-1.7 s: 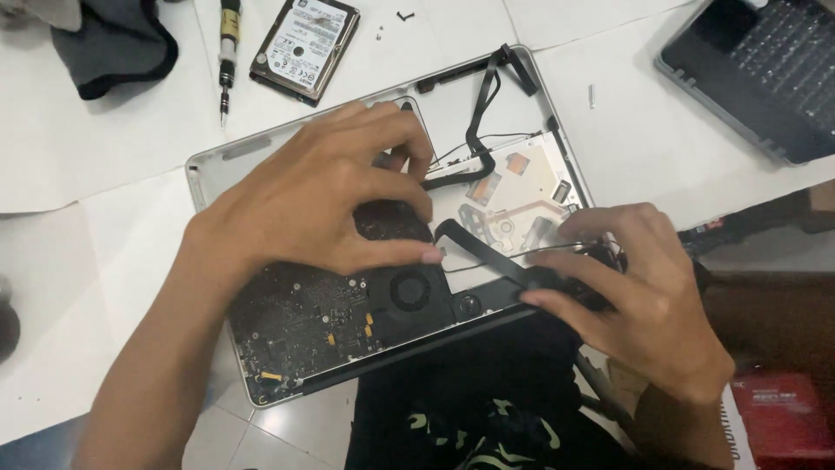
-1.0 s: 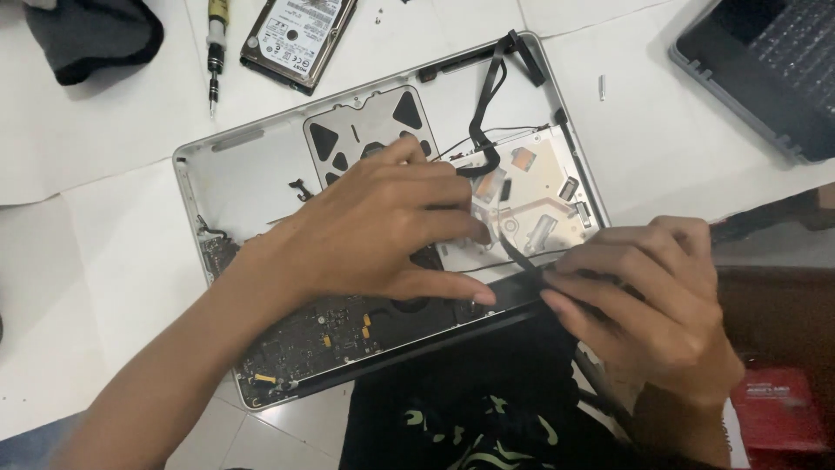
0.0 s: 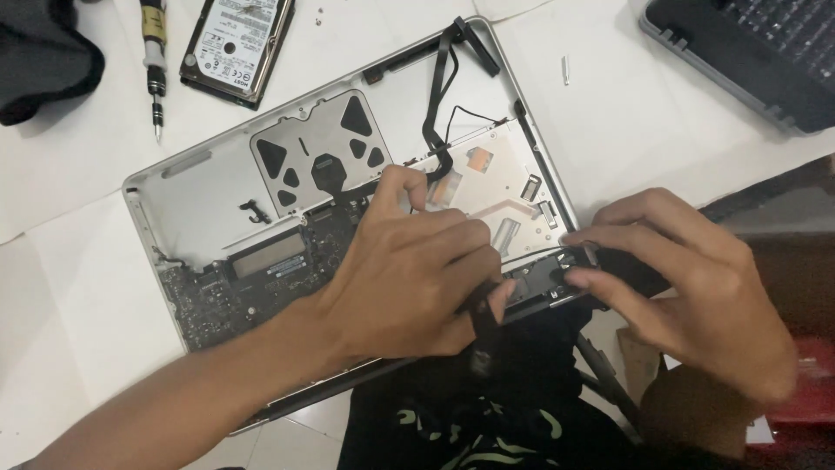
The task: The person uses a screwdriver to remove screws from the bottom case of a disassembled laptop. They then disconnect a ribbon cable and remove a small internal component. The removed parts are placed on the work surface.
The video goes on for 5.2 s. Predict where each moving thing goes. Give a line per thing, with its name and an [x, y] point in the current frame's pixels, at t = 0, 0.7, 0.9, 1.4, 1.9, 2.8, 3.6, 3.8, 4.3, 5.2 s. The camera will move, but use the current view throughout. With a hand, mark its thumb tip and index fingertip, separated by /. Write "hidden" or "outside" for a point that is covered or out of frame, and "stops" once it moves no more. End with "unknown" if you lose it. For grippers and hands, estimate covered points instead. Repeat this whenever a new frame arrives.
thin black wire cable: hidden [536, 331] [534, 330] hidden hidden [547, 288] hidden hidden hidden [523, 306]
left hand: [510, 282]/[477, 287] [506, 299]/[512, 305] [513, 281]/[504, 299] [521, 308]/[510, 291] [514, 316]/[497, 283] [515, 289]/[500, 298] [508, 312]/[532, 297] [504, 322]/[526, 301] [504, 309]/[529, 290] [497, 317]/[523, 291]
right hand: [570, 284]/[576, 239] [591, 317]/[578, 282] [570, 304]/[571, 249] [534, 292]/[540, 253] [612, 269]/[613, 231] [595, 315]/[592, 305] [631, 253]/[594, 243] [583, 285]/[593, 267] [575, 292]/[584, 287] [584, 282]/[591, 284]

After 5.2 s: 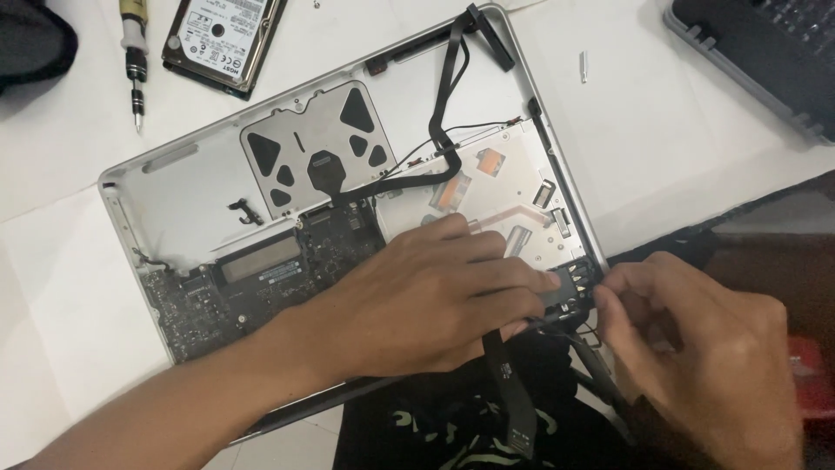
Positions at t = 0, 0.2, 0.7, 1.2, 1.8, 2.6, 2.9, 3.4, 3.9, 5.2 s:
left hand: [512, 330]/[542, 304] [506, 331]/[544, 308] [515, 325]/[550, 302] [510, 332]/[540, 312] [510, 328]/[540, 308] [512, 322]/[536, 310] [527, 313]/[506, 307] [537, 312]/[493, 335] [536, 304]/[526, 320] [527, 311]/[529, 290]
right hand: [603, 294]/[611, 296] [601, 303]/[610, 314] [589, 305]/[602, 297] [584, 299]/[599, 301] [576, 274]/[589, 286] [596, 314]/[605, 306] [604, 312]/[614, 303] [588, 300]/[595, 245] [599, 324]/[591, 262] [553, 331]/[593, 325]

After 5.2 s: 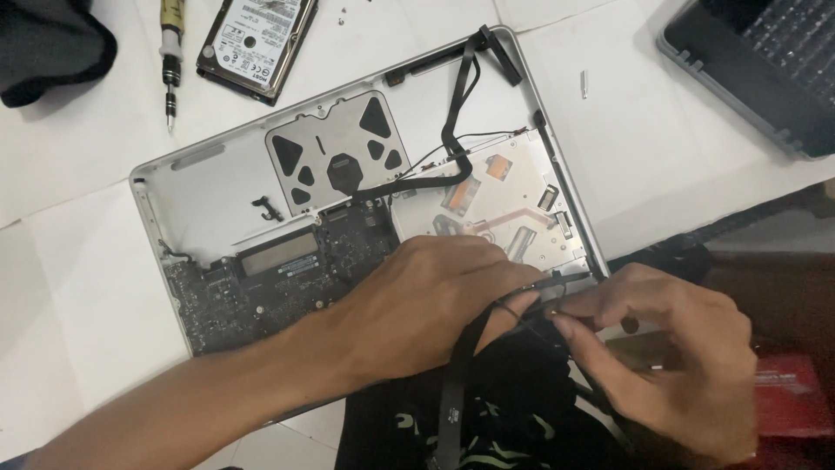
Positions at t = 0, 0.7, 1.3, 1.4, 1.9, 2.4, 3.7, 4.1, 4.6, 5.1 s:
small black circuit board with ribbon cable: [555, 282] [568, 268] [583, 277] [640, 241] [731, 161] [696, 140] stops
black laptop speaker with wire: hidden hidden hidden hidden [492, 317] [492, 317] [492, 317] [444, 334] [438, 332] [440, 339]
black zigzag hard drive ribbon cable: [463, 170] [463, 170] [463, 170] [463, 170] [463, 170] [463, 170] [463, 170] [463, 170] [451, 167] [432, 175]
thin black wire cable: hidden hidden hidden [565, 267] [553, 262] [547, 296] hidden hidden hidden hidden
left hand: [530, 308]/[531, 289] [532, 278]/[549, 262] [538, 293]/[556, 265] [525, 266]/[550, 246] [523, 255]/[530, 226] [513, 278]/[539, 283] unknown
right hand: [553, 328]/[590, 322] [579, 363]/[588, 303] [623, 282]/[639, 273] [683, 242]/[697, 234] [785, 161]/[777, 160] [659, 349]/[651, 220] [577, 387]/[554, 324] [468, 335]/[452, 311] [466, 347]/[443, 309] [468, 342]/[439, 309]

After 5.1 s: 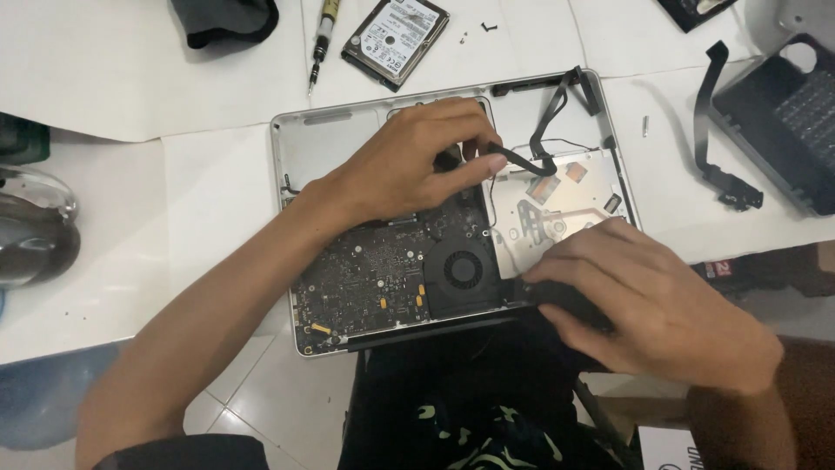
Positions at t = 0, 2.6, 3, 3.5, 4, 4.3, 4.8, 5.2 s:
black laptop speaker with wire: [541, 290] [587, 62] stops
yellow and gray precision screwdriver: [327, 18] [327, 18] [327, 18] [327, 18] [327, 18] outside outside [737, 259]
left hand: [501, 163]/[496, 158] [495, 168]/[502, 161] [490, 168]/[507, 143] [487, 162]/[502, 144] [500, 173]/[504, 162] [357, 14]/[348, 14] [331, 24]/[321, 25] [669, 282]/[687, 267]
right hand: [547, 309]/[535, 272] outside [556, 297]/[545, 204] [559, 285]/[541, 181] [571, 286]/[559, 191] [658, 206]/[656, 171] [735, 233]/[757, 183] [766, 318]/[739, 279]

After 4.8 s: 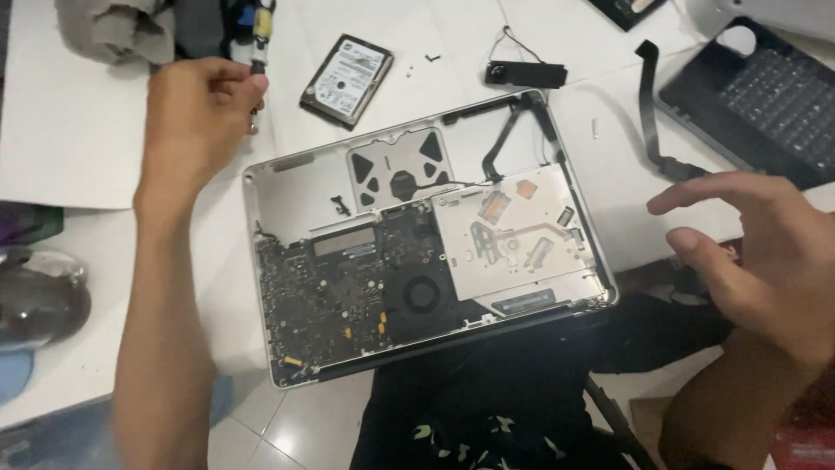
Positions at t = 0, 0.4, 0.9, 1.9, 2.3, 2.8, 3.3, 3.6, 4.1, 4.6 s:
yellow and gray precision screwdriver: [262, 33] [694, 248] [718, 280] [624, 287] [628, 285] [636, 286] [645, 287] [662, 291] [671, 286] [696, 270]
left hand: [271, 83]/[265, 84] [588, 290]/[608, 273] [633, 292]/[655, 270] [627, 309]/[658, 275] [620, 296]/[649, 282] [633, 310]/[654, 272] [628, 308]/[640, 279] [620, 301]/[637, 279] [622, 304]/[657, 277] [618, 296]/[644, 276]
right hand: [671, 230]/[685, 177] [717, 313]/[693, 274] [677, 288]/[691, 255] [635, 369]/[629, 334] [635, 365]/[602, 319] [645, 341]/[610, 293] [643, 333]/[649, 282] [633, 324]/[618, 283] [667, 349]/[621, 291] [659, 323]/[624, 274]

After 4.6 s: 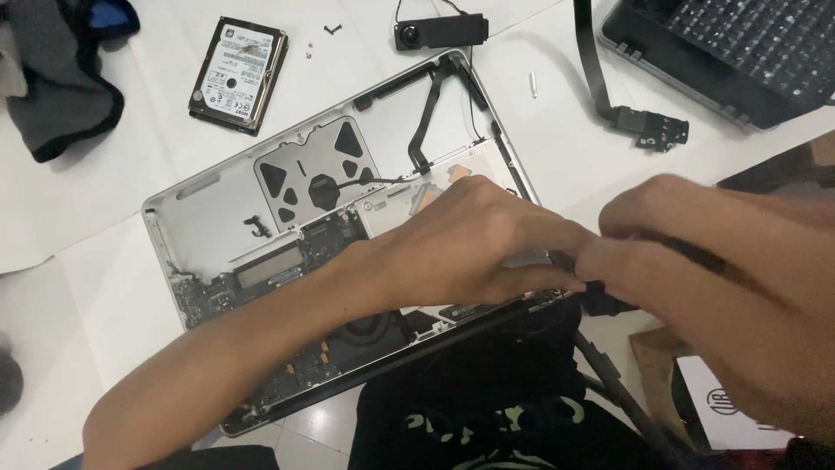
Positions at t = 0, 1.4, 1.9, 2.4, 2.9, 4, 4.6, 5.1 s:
yellow and gray precision screwdriver: [659, 245] [651, 258] [651, 263] [641, 278] [662, 274] hidden outside [32, 96]
left hand: [574, 287]/[599, 262] [588, 279]/[619, 247] [588, 281]/[620, 250] [587, 283]/[615, 259] [591, 282]/[612, 255] [240, 16]/outside [75, 119]/[39, 92] [104, 146]/[69, 112]
right hand: [620, 316]/[575, 263] [620, 313]/[566, 273] [619, 328]/[571, 283] [611, 356]/[576, 298] [638, 352]/[591, 260] [396, 106]/[400, 91] outside [745, 357]/[763, 396]

